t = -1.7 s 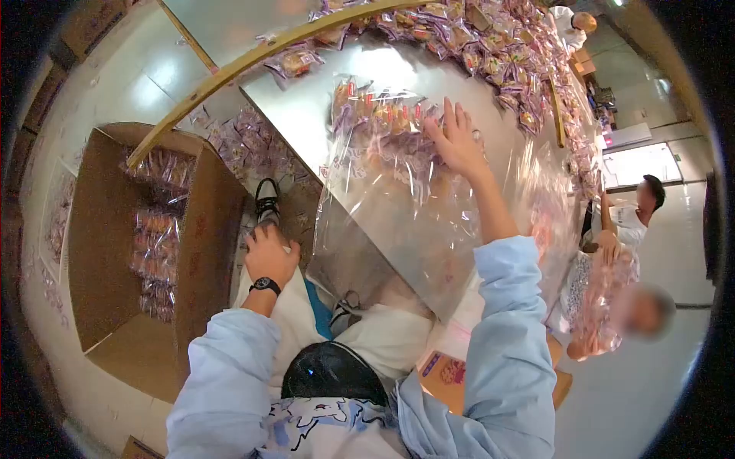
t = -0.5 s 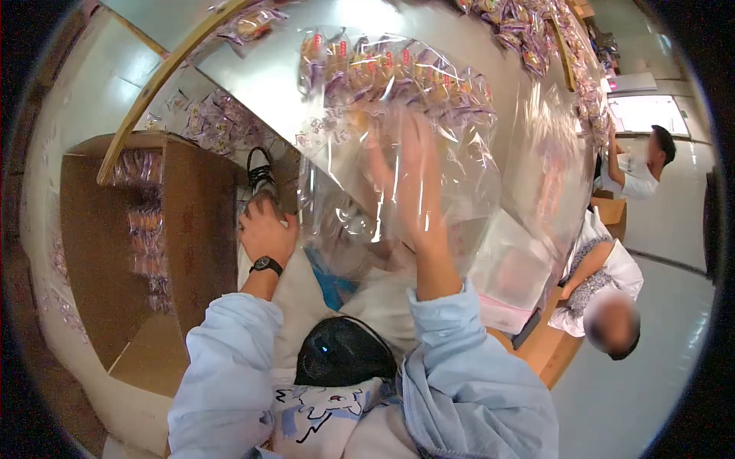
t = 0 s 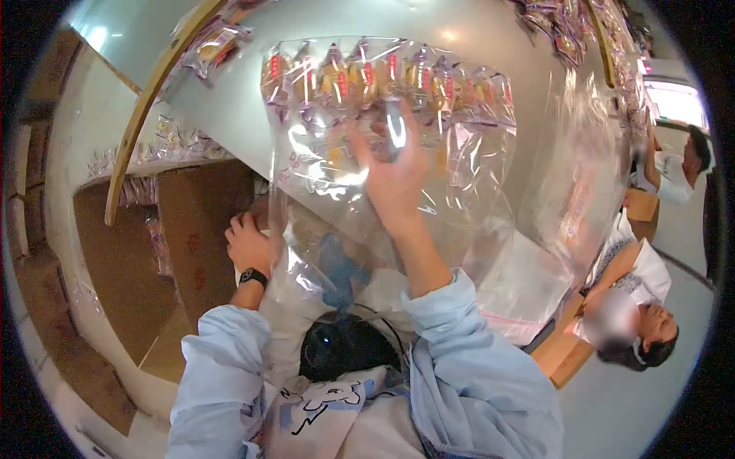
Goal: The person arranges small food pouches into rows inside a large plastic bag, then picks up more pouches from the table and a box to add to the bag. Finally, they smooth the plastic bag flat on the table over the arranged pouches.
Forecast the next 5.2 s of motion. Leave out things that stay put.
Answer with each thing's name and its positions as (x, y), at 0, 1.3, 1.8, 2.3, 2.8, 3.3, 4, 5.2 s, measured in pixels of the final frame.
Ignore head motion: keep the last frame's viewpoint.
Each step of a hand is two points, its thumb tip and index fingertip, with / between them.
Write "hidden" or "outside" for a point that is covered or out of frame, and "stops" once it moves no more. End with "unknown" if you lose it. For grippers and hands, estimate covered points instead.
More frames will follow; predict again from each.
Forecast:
purple-edged snack pouch: (215, 47) (215, 47) (215, 47) (215, 47) (215, 47) (199, 49) hidden hidden
left hand: (276, 224)/(249, 217) (278, 218)/(254, 208) (276, 218)/(251, 204) (277, 222)/(253, 209) (274, 223)/(253, 216) (263, 216)/(245, 212) (268, 216)/(247, 208) (269, 218)/(252, 212)
right hand: (353, 136)/(396, 106) (366, 140)/(401, 96) (373, 140)/(400, 97) (357, 294)/(335, 261) (254, 61)/(276, 16) (198, 71)/(205, 24) (206, 57)/(203, 35) outside

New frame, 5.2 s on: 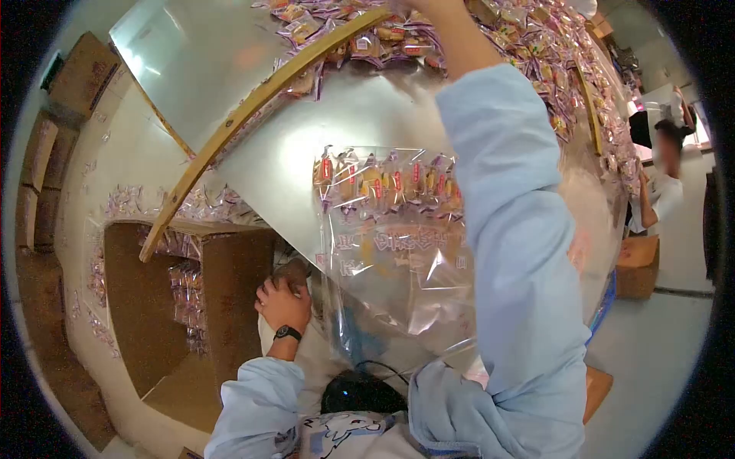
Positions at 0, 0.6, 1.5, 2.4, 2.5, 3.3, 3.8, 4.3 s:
handful of purple-edged snack pouches: hidden hidden (426, 65) (606, 219) (612, 277) (530, 371) (521, 370) (520, 370)
left hand: (300, 289)/(284, 282) (296, 290)/(281, 283) (293, 291)/(277, 284) (300, 308)/(284, 300) (301, 311)/(285, 304) outside outside outside
right hand: outside (406, 48)/(421, 14) (428, 76)/(428, 31) (586, 221)/(617, 188) (591, 284)/(627, 264) (515, 373)/(546, 359) (506, 373)/(539, 358) (503, 371)/(537, 358)

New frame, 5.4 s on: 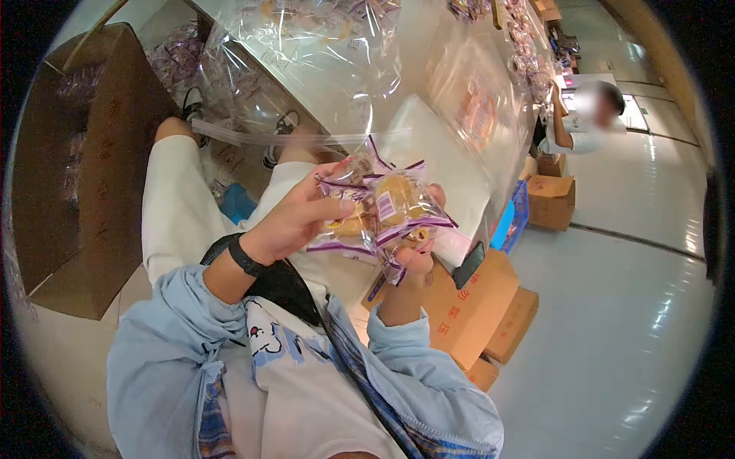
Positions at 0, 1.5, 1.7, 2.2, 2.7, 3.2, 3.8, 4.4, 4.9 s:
large clear plastic bag: (316, 63) (316, 63) (316, 63) (316, 63) (316, 63) (316, 63) (316, 63) (304, 32) (304, 35)
handful of purple-edged snack pouches: (404, 209) (330, 198) (325, 210) (324, 199) (323, 193) (322, 191) (318, 89) (279, 14) (260, 3)
bunch of purple-edged snack pouches: (345, 215) (138, 142) (135, 157) (179, 150) (182, 137) (186, 123) (182, 118) (179, 114) (173, 114)
left hand: (346, 202)/(353, 166) (144, 149)/(135, 121) (142, 167)/(128, 144) (176, 172)/(171, 141) (190, 151)/(170, 130) (186, 138)/(169, 123) (186, 132)/(170, 114) (180, 128)/(162, 117) (177, 125)/(156, 118)
right hand: (400, 254)/(421, 184) (305, 213)/(324, 179) (305, 219)/(321, 195) (301, 208)/(319, 187) (298, 201)/(317, 180) (299, 196)/(321, 176) (305, 97)/(329, 77) (277, 15)/outside outside

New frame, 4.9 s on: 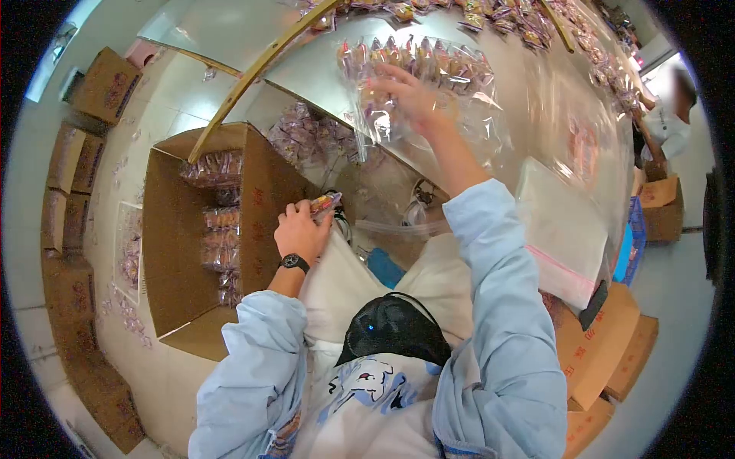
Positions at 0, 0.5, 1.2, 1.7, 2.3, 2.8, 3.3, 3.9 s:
handful of purple-edged snack pouches: (379, 103) (365, 99) (387, 104) (399, 107) (372, 99) stops
bunch of purple-edged snack pouches: (324, 204) (318, 204) (317, 199) (317, 199) (321, 198) (317, 198) (329, 217) (371, 273)
left hand: (330, 215)/(307, 208) (323, 214)/(301, 209) (325, 209)/(302, 206) (325, 207)/(302, 206) (329, 205)/(305, 206) (326, 206)/(303, 207) (335, 228)/(315, 213) (369, 280)/(358, 256)
right hand: (373, 85)/(378, 69) (354, 111)/(359, 83) (373, 109)/(406, 78) (405, 108)/(416, 92) (378, 117)/(386, 81) (386, 119)/(403, 72) (455, 238)/(446, 233) (405, 281)/(406, 242)

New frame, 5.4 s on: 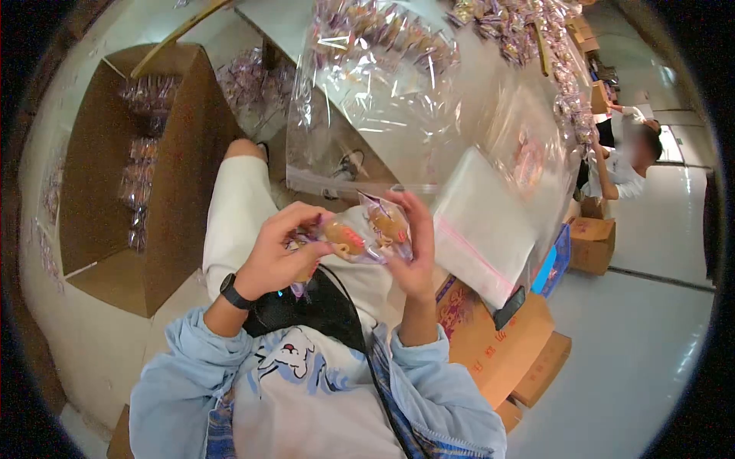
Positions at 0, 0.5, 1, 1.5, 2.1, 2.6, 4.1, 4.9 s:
bunch of purple-edged snack pouches: (342, 236) (298, 239) (272, 242) (286, 239) (283, 235) (314, 229) (346, 203) (395, 57)
left hand: (327, 249)/(324, 218) (290, 243)/(287, 220) (267, 251)/(259, 227) (280, 246)/(271, 220) (276, 239)/(266, 213) (308, 233)/(305, 201) (315, 187)/(322, 170) (263, 174)/(248, 161)
right hand: (376, 244)/(406, 189) (368, 101)/(381, 85) (357, 63)/(376, 36) (364, 69)/(379, 52) (367, 74)/(384, 56) (344, 257)/(333, 185) (343, 222)/(354, 178) (387, 65)/(414, 43)

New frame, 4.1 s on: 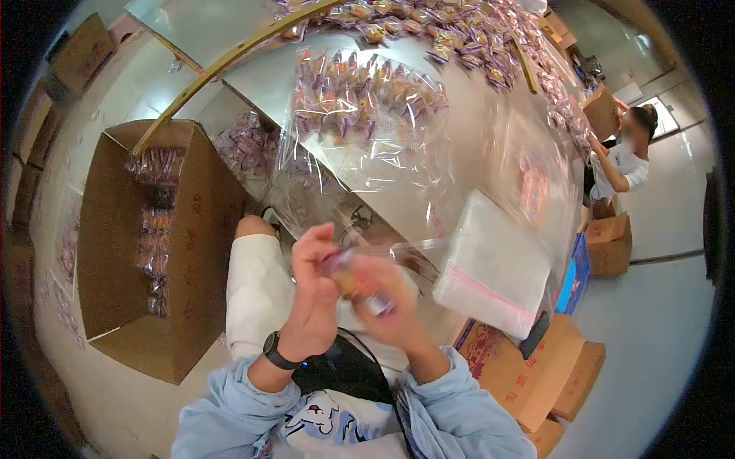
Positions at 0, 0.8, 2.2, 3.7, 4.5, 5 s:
bunch of purple-edged snack pouches: (354, 281) (384, 114) (371, 117) stops
small handful of purple-edged snack pouches: hidden hidden (444, 50) (439, 40) (471, 114) (469, 146)
left hand: (320, 277)/(326, 255) (273, 248)/(258, 236) (278, 220)/(254, 203) (279, 220)/(261, 210) (276, 235)/(255, 224) (266, 243)/(245, 230)
right hand: (354, 296)/(358, 256) (378, 123)/(400, 95) (438, 58)/(475, 46) (427, 45)/(445, 32) (458, 129)/(465, 108) (456, 175)/(466, 138)

